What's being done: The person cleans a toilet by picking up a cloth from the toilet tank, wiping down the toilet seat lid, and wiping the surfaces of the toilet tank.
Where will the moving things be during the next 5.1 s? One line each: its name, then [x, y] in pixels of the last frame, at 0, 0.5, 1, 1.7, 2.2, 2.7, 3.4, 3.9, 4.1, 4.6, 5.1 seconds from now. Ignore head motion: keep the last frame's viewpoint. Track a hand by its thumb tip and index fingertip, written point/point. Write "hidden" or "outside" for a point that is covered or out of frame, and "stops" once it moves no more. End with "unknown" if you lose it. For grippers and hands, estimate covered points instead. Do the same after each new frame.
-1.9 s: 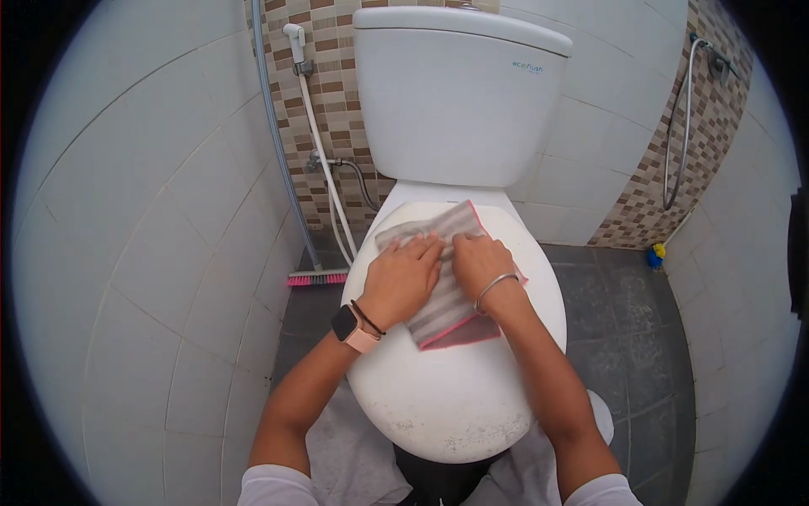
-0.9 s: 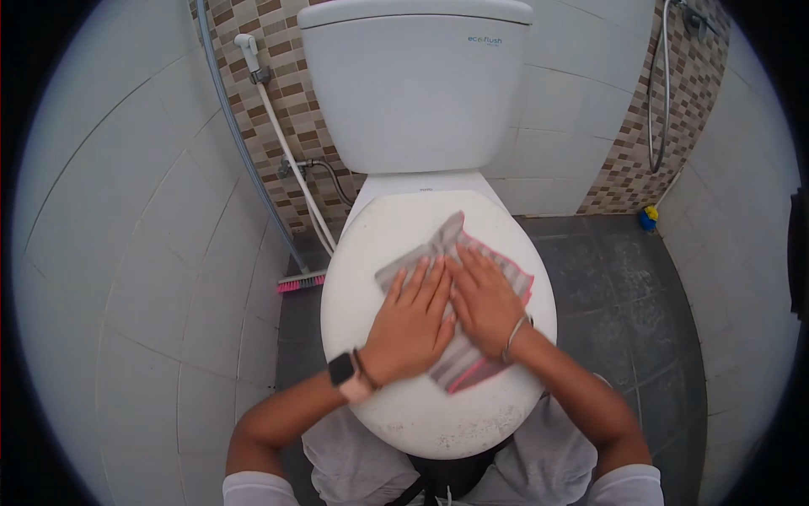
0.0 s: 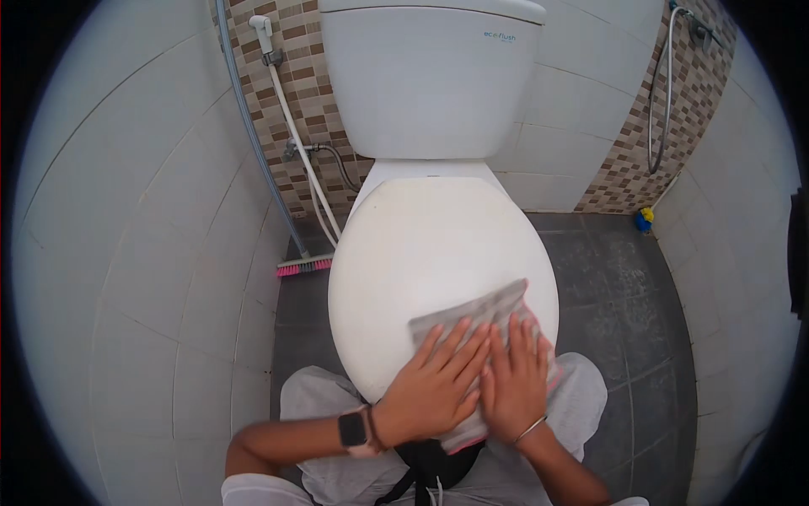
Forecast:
gray striped cloth with pink trim: [484, 361] [405, 266] [394, 307] [489, 342] [497, 286] [493, 222] [499, 383] [439, 262] [441, 266] [458, 269] [394, 230]
left hand: [479, 391]/[486, 339] [393, 283]/[386, 238] [377, 330]/[362, 284] [481, 368]/[484, 316] [453, 288]/[450, 239] [456, 284]/[454, 247] [457, 281]/[454, 243] [420, 266]/[411, 229] [424, 255]/[413, 224] [439, 270]/[435, 228] [367, 238]/[354, 210]
right hand: [482, 372]/[495, 329] [396, 261]/[395, 226] [376, 306]/[366, 267] [484, 345]/[490, 304] [447, 287]/[451, 246] [468, 200]/[476, 174] [467, 396]/[492, 352] [409, 248]/[408, 210] [431, 246]/[431, 209] [448, 255]/[445, 223] [362, 216]/[358, 205]

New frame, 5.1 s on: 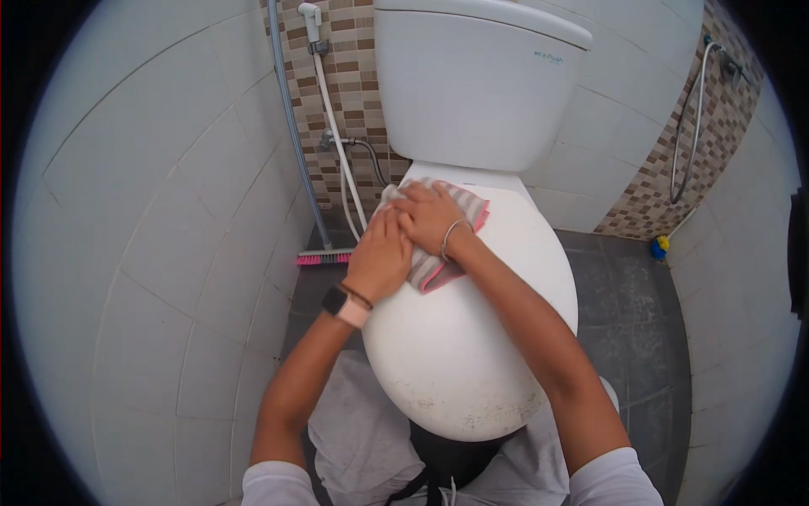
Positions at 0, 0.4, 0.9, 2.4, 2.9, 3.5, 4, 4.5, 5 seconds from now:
gray striped cloth with pink trim: [430, 231] [400, 297] [429, 379] [497, 363] [452, 324] [497, 214] [497, 218] [493, 351] [464, 298]
left hand: [404, 236]/[393, 207] [380, 324]/[361, 302] [413, 422]/[385, 384] [470, 391]/[467, 334] [430, 351]/[412, 297] [488, 211]/[472, 178] [488, 218]/[472, 181] [477, 376]/[468, 322] [446, 311]/[428, 258]
right hand: [400, 214]/[396, 203] [361, 301]/[357, 291] [394, 419]/[386, 392] [470, 373]/[478, 329] [424, 333]/[420, 287] [482, 204]/[476, 183] [485, 204]/[481, 179] [475, 361]/[479, 314] [441, 296]/[441, 248]

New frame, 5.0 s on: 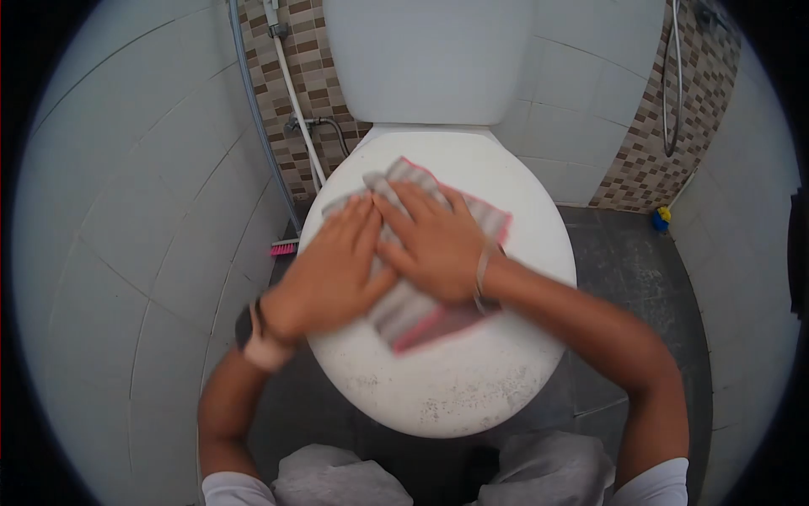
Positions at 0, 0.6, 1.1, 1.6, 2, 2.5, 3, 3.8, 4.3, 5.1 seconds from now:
gray striped cloth with pink trim: [417, 250] [387, 325] [377, 207] [474, 170] [497, 202] [540, 306] [479, 367] [382, 353] [339, 273] [406, 194]
left hand: [392, 266]/[370, 206] [359, 376]/[322, 301] [347, 213]/[329, 178] [458, 159]/[446, 126] [492, 193]/[481, 148] [537, 333]/[548, 256] [449, 447]/[450, 384] [365, 365]/[327, 285] [284, 242]/[300, 215] [385, 168]/[377, 151]
right hand: [385, 248]/[386, 195] [344, 352]/[334, 283] [336, 209]/[324, 178] [454, 145]/[453, 128] [484, 174]/[491, 149] [549, 313]/[558, 257] [446, 434]/[467, 366] [362, 361]/[347, 289] [301, 251]/[294, 209] [388, 158]/[373, 142]

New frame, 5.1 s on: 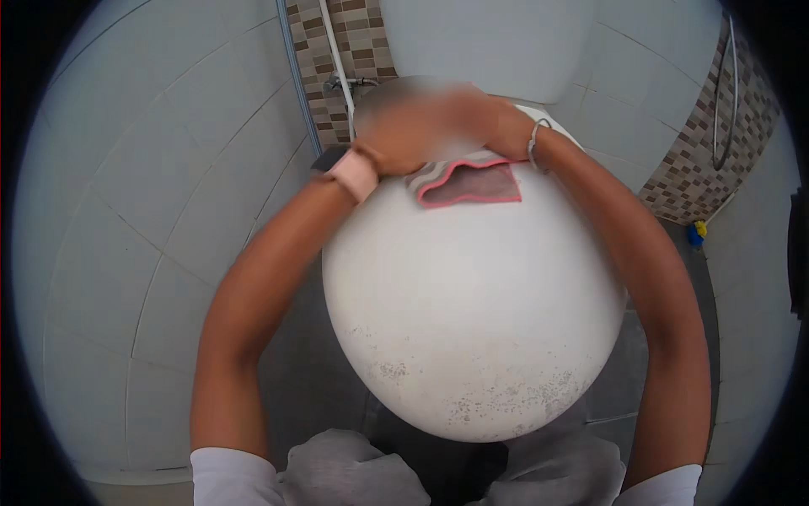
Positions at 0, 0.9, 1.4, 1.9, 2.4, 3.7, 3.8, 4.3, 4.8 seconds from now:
gray striped cloth with pink trim: [461, 164] [536, 354] [512, 247] [406, 358] [363, 355] [371, 378] [371, 387] [432, 351] [515, 378]
left hand: [441, 133]/[431, 115] [572, 368]/[555, 281] [512, 213]/[502, 166] [378, 402]/[344, 325] [367, 398]/[318, 291] [378, 391]/[343, 327] [389, 403]/[342, 339] [521, 404]/[540, 337] [488, 284]/[502, 248]
right hand: [447, 121]/[429, 104] [560, 372]/[570, 299] [519, 211]/[521, 164] [370, 410]/[332, 357] [421, 460]/[384, 398] [357, 452]/[349, 322] [361, 440]/[407, 280] outside/[383, 402] [446, 461]/[439, 419]

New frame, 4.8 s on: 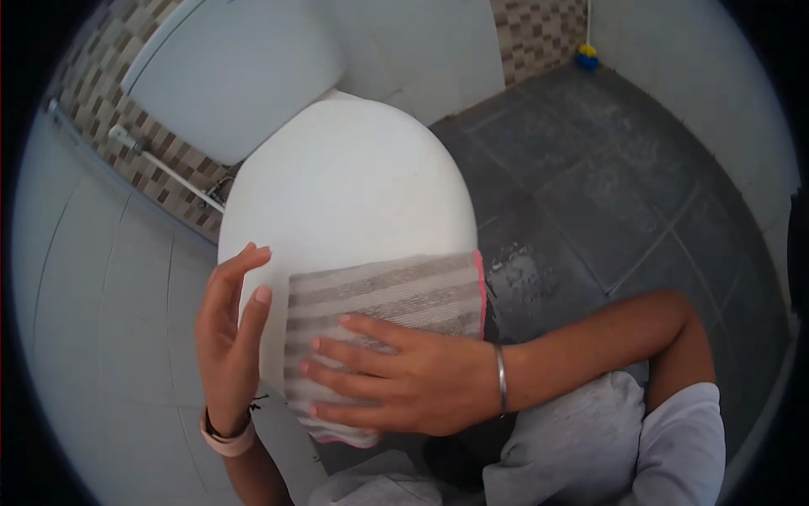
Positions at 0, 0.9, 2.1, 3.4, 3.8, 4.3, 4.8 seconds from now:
gray striped cloth with pink trim: [379, 335] [388, 149] [289, 235] [301, 237] [306, 228] [232, 234] [143, 255]
left hand: [262, 289]/[264, 256] [351, 159]/[349, 127] [211, 232]/[203, 218] [279, 268]/[270, 227] [286, 270]/[273, 222] [222, 247]/[188, 217] [107, 267]/[94, 249]
right hand: [366, 437]/[314, 404] [378, 133]/[357, 121] [259, 277]/[246, 241] [392, 146]/[342, 144] [338, 170]/[319, 162] [163, 162]/[168, 138] [61, 138]/[68, 115]

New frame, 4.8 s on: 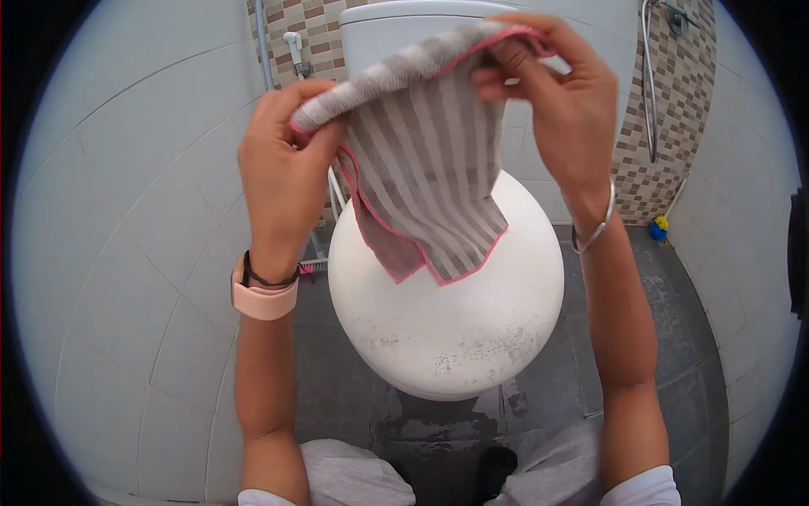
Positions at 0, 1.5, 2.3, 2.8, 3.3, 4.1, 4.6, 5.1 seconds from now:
gray striped cloth with pink trim: [423, 145] [441, 204] [440, 279] [401, 202] [493, 196] [420, 248] [380, 229] [395, 324]
left hand: [337, 117]/[338, 94] [383, 183]/[391, 169] [440, 298]/[426, 236] [382, 186]/[374, 164] [477, 182]/[469, 162] [392, 237]/[386, 203] [342, 228]/[344, 200] [350, 349]/[336, 310]
right hand: [496, 41]/[487, 30] [501, 175]/[483, 148] [428, 291]/[434, 240] [383, 185]/[379, 171] [485, 176]/[485, 157] [411, 239]/[403, 200] [348, 218]/[353, 190] [415, 379]/[363, 341]

